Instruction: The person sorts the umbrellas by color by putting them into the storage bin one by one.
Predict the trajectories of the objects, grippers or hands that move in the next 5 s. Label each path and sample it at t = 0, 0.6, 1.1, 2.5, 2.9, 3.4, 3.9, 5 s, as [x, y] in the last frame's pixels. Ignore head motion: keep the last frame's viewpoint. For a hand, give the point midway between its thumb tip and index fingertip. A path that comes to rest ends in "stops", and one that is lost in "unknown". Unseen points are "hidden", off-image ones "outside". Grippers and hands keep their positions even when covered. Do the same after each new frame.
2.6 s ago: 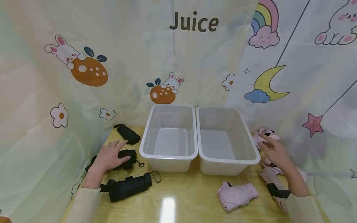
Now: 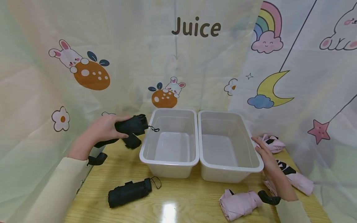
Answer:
black folded umbrella: [123, 129] [164, 118] [175, 123] [176, 135] [175, 138] stops
black folded umbrella: [131, 141] [131, 141] [131, 141] [131, 141] [131, 141] [131, 141] [129, 139] [126, 148]
left hand: [131, 128] [173, 117] [182, 123] [181, 136] [177, 125] [142, 123] [130, 143] [135, 147]

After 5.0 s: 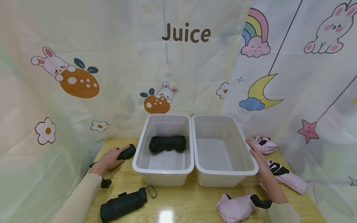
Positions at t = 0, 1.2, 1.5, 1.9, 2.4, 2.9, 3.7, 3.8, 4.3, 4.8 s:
black folded umbrella: [118, 157] [112, 132] [122, 125] [144, 123] [162, 123] [168, 128] [170, 133] stops
left hand: [127, 155] [121, 131] [132, 126] [154, 123] [172, 123] [175, 130] [176, 134] [176, 135] [176, 135] [172, 128]

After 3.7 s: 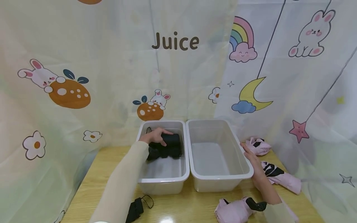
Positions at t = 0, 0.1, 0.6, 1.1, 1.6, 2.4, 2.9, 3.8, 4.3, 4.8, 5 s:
black folded umbrella: [134, 210] [134, 210] [134, 210] [134, 210] [134, 210] [134, 210] [116, 221] [119, 216] [107, 213] [101, 174] [118, 152]
left hand: [170, 139] [170, 141] [171, 141] [166, 134] [138, 135] [109, 185] [122, 206] [135, 213] [125, 209] [122, 173] [136, 152]

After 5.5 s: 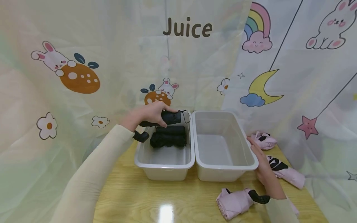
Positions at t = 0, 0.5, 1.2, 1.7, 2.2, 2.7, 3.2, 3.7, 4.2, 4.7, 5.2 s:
black folded umbrella: [161, 119] [166, 121] [169, 125] stops
left hand: [173, 120] [176, 122] [178, 127] [178, 127] [177, 127] [174, 125] [167, 121] [142, 129] [145, 140] stops

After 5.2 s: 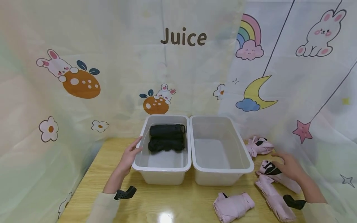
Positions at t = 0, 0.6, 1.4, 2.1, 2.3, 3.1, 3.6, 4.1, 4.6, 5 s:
pink and black folded umbrella: [280, 175] [279, 175] [281, 170] [269, 130] [251, 125] [213, 128] [209, 134] [208, 138] [207, 140] [207, 142]
right hand: [273, 160] [275, 174] [278, 168] [264, 130] [246, 123] [209, 128] [206, 134] [205, 140] [204, 142] [204, 144]

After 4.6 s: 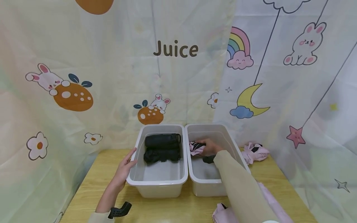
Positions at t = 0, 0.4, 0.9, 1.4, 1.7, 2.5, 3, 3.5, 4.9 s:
slim pink folded umbrella: [273, 204] [273, 204] [273, 204] [273, 204] [273, 204] [273, 204] [275, 209] [274, 201] [214, 135]
right hand: [199, 150] [200, 152] [203, 136] [230, 127] [250, 144] [274, 192] [270, 199] [268, 192] [211, 133]

